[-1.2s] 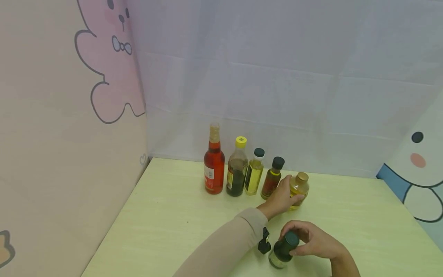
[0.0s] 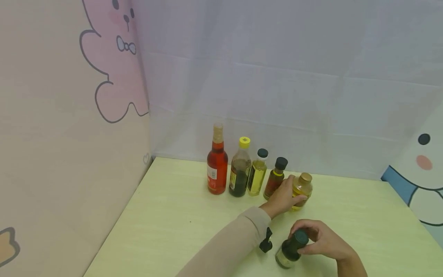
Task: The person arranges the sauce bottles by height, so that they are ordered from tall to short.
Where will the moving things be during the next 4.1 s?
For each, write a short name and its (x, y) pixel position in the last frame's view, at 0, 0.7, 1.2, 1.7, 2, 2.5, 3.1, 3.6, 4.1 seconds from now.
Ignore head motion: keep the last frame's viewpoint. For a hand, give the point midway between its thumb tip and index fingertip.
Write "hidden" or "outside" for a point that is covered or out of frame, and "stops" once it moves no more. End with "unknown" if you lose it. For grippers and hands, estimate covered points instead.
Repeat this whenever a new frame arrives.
small dark bottle with green cap: (291, 249) (307, 230) (314, 223) (318, 215) (319, 210) (319, 204) (317, 199) (316, 197) (315, 196)
right hand: (295, 241) (311, 222) (319, 215) (321, 205) (322, 201) (323, 194) (321, 189) (319, 187) (320, 186)

